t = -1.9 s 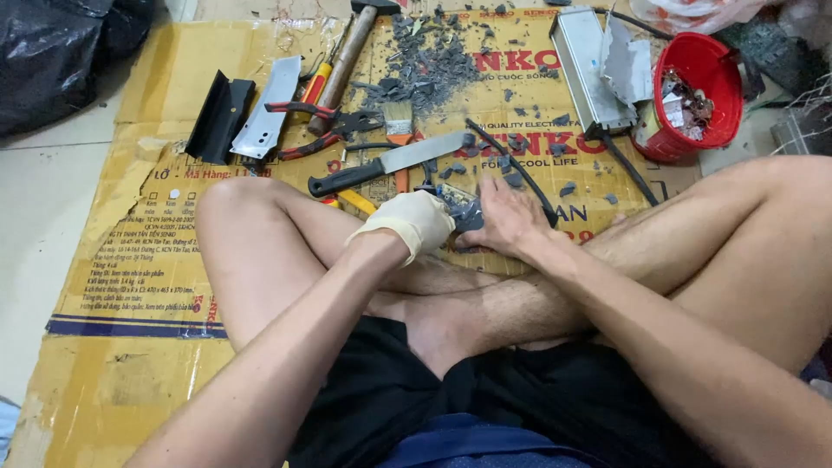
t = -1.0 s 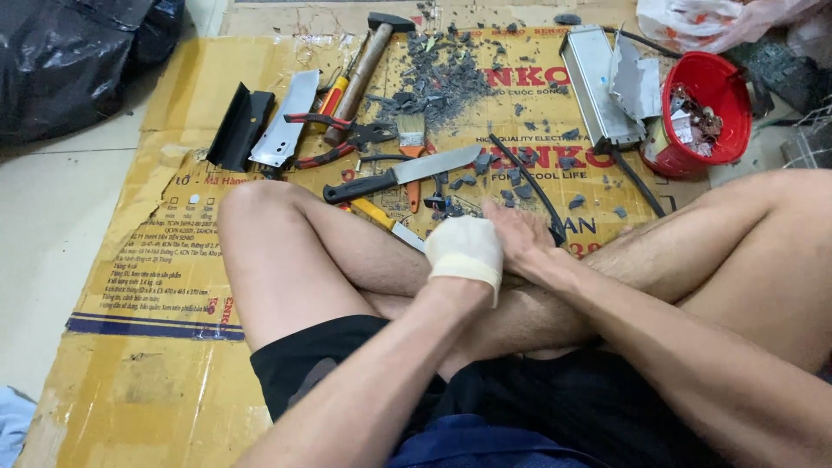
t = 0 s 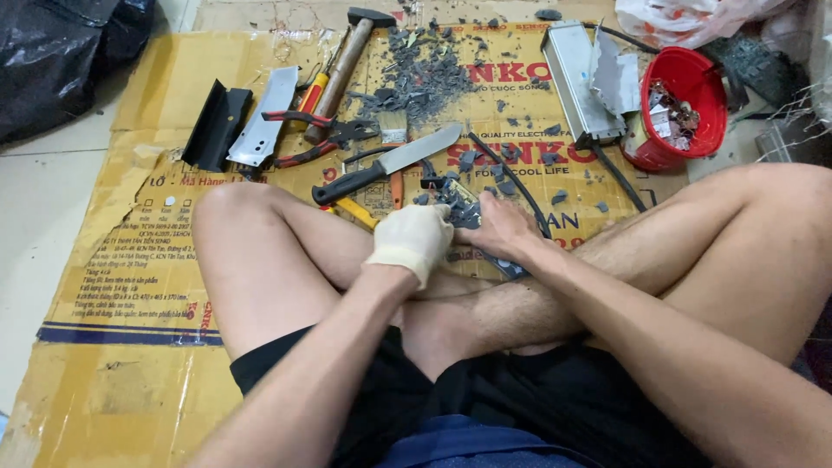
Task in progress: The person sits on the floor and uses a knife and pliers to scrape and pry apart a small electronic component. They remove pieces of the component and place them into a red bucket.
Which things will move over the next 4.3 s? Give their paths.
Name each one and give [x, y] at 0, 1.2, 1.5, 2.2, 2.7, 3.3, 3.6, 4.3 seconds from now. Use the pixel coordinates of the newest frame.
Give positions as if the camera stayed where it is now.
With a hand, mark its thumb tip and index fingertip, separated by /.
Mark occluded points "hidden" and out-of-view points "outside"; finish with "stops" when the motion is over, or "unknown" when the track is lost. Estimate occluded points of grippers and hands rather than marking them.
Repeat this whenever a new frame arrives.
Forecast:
dark grey potted circuit board: [478, 231] [481, 232] [483, 231] [483, 237] [480, 233] [482, 234] [477, 226] [505, 229]
wooden-handled screwdriver: hidden hidden hidden [453, 229] [454, 226] [455, 224] [435, 210] [389, 176]
left hand: [444, 220]/[452, 218] [423, 214]/[429, 215] [460, 212]/[447, 218] [460, 227]/[462, 223] [432, 216]/[443, 219] [458, 223]/[462, 218] [453, 214]/[457, 213] [380, 173]/[393, 179]
right hand: [452, 233]/[481, 218] [442, 232]/[477, 214] [453, 231]/[480, 217] [453, 231]/[482, 219] [443, 229]/[477, 222] [451, 224]/[484, 218] [452, 219]/[483, 206] [421, 208]/[423, 207]

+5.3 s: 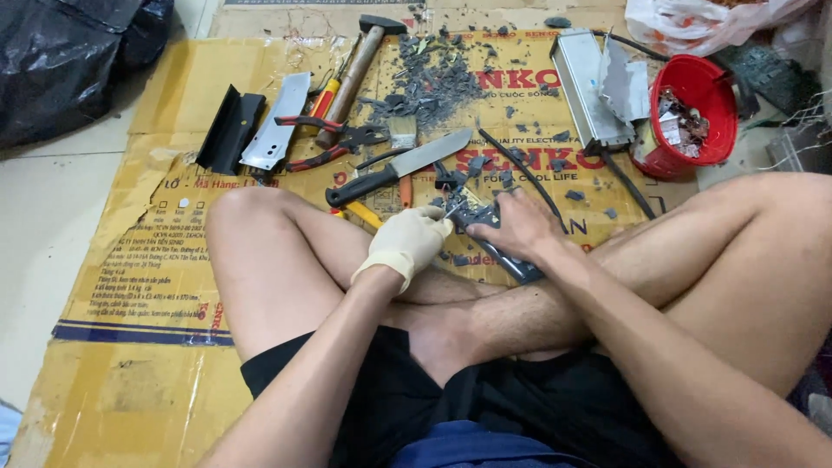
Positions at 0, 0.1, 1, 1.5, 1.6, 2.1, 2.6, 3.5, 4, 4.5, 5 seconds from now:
dark grey potted circuit board: [491, 237] [492, 235] [485, 235] [488, 237] [485, 235] [484, 233] [478, 226] [481, 228] [477, 229] stops
wooden-handled screwdriver: [445, 216] [447, 216] hidden hidden hidden hidden hidden hidden [442, 210] [433, 205] [411, 187]
left hand: [433, 232]/[441, 234] [441, 229]/[448, 227] [433, 233]/[425, 230] [472, 234]/[473, 235] [472, 231]/[470, 230] [463, 215]/[450, 217] [449, 229]/[451, 234] [472, 232]/[467, 233] [430, 231]/[435, 223] [431, 206]/[437, 203] [414, 191]/[414, 187]
right hand: [470, 225]/[501, 207] [470, 227]/[498, 206] [461, 243]/[490, 221] [481, 232]/[492, 220] [479, 235]/[490, 219] [464, 244]/[492, 212] [460, 240]/[488, 218] [487, 201]/[493, 244] [460, 236]/[486, 217] [453, 234]/[483, 217] [465, 230]/[476, 203]

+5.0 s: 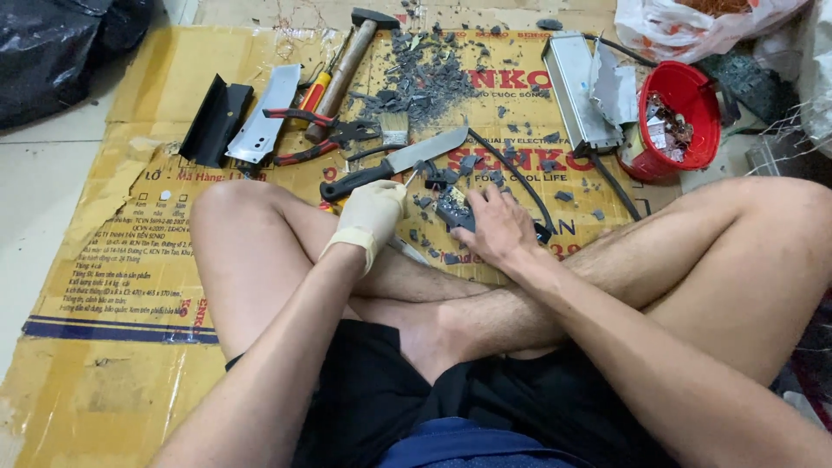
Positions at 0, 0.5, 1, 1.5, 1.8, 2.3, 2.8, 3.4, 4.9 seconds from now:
dark grey potted circuit board: [465, 224] [467, 219] [472, 224] [475, 223] stops
wooden-handled screwdriver: [404, 186] [430, 210] [432, 215] hidden hidden hidden hidden hidden hidden
left hand: [407, 190]/[407, 186] [419, 226]/[431, 219] [413, 225]/[421, 231] [442, 208]/[430, 214] [437, 208]/[421, 214] [447, 209]/[443, 212] [443, 212]/[440, 218] [451, 226]/[453, 228] [452, 217]/[456, 219]
right hand: [457, 230]/[469, 203] [449, 206]/[451, 175] [460, 229]/[481, 206] [462, 232]/[484, 205] [456, 235]/[486, 202] [454, 236]/[482, 210] [451, 232]/[480, 210] [453, 231]/[484, 213] [460, 229]/[482, 210]

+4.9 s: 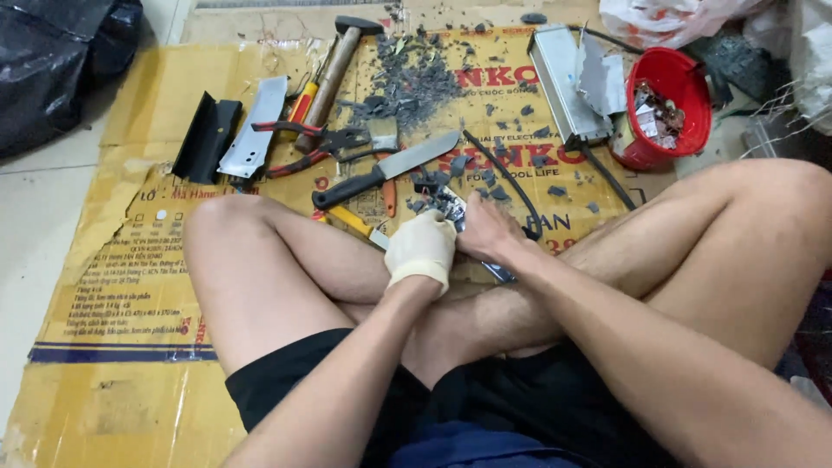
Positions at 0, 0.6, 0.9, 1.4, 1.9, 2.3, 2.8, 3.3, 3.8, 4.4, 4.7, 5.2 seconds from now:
dark grey potted circuit board: [471, 231] [483, 246] [483, 246] [473, 241] [481, 222] [485, 222] [489, 226] [488, 223] [492, 221] stops
wooden-handled screwdriver: hidden [417, 205] [417, 196] [425, 212] [430, 219] [431, 234] hidden hidden hidden hidden hidden hidden
left hand: [444, 222]/[448, 224] [413, 207]/[424, 234] [409, 203]/[425, 220] [428, 218]/[427, 216] [430, 225]/[432, 218] [427, 236]/[433, 230] [440, 234]/[444, 239] [453, 243]/[448, 247] [446, 233]/[447, 236] [431, 226]/[441, 227] [442, 225]/[448, 233] [438, 212]/[445, 210]
right hand: [454, 234]/[475, 214] [469, 199]/[468, 198] [632, 110]/[635, 113] [451, 229]/[478, 217] [462, 241]/[480, 198] [463, 242]/[476, 206] [462, 246]/[475, 212] [461, 245]/[481, 209] [465, 237]/[485, 206] [461, 241]/[480, 209] [462, 236]/[482, 206] [464, 234]/[485, 207]

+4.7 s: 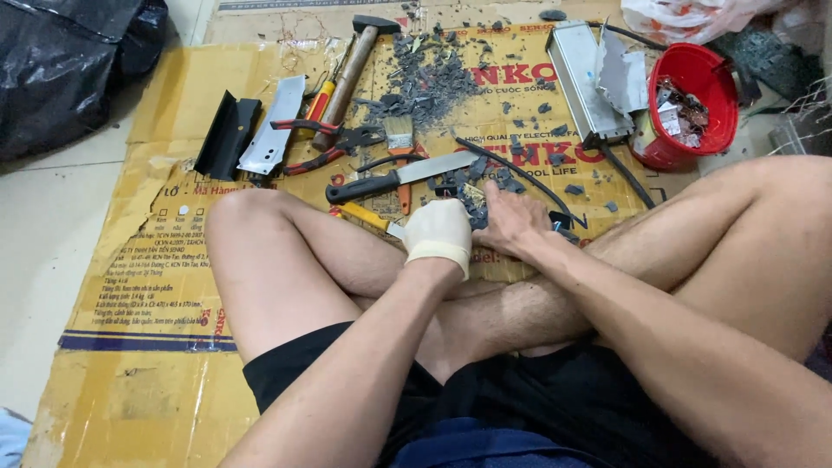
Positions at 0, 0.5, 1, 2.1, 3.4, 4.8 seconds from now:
dark grey potted circuit board: [502, 212] [503, 209] [507, 229] [495, 222] [499, 221] [512, 207]
wooden-handled screwdriver: hidden hidden [410, 214] [397, 202] [397, 202] hidden
red and black pliers: [337, 139] [337, 139] [337, 139] [337, 139] [403, 153] [448, 188]
left hand: [453, 218]/[458, 226] [449, 205]/[456, 203] [413, 216]/[411, 220] [378, 164]/[367, 144] [387, 164]/[379, 163] [440, 208]/[418, 213]
right hand: [473, 230]/[494, 200] [475, 228]/[497, 201] [456, 204]/[491, 197] [446, 196]/[474, 206] [448, 211]/[482, 195] [473, 208]/[499, 182]

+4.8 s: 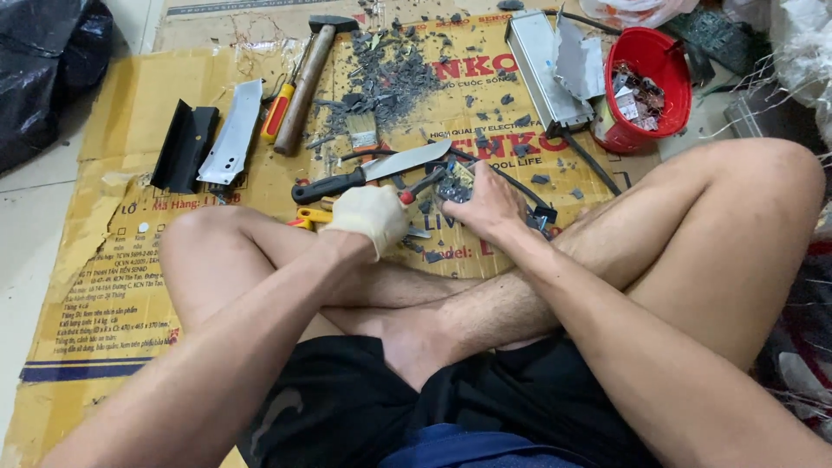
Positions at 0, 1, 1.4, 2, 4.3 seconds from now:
red and black pliers: [416, 189] [427, 196] [430, 193] [408, 185] [331, 171]
left hand: [409, 209]/[389, 216] [423, 221]/[412, 225] [408, 231]/[399, 225] [392, 202]/[397, 212] [304, 166]/[287, 170]
right hand: [443, 207]/[468, 178] [456, 173]/[458, 167] [444, 192]/[448, 162] [491, 143]/[495, 148] [466, 209]/[481, 171]

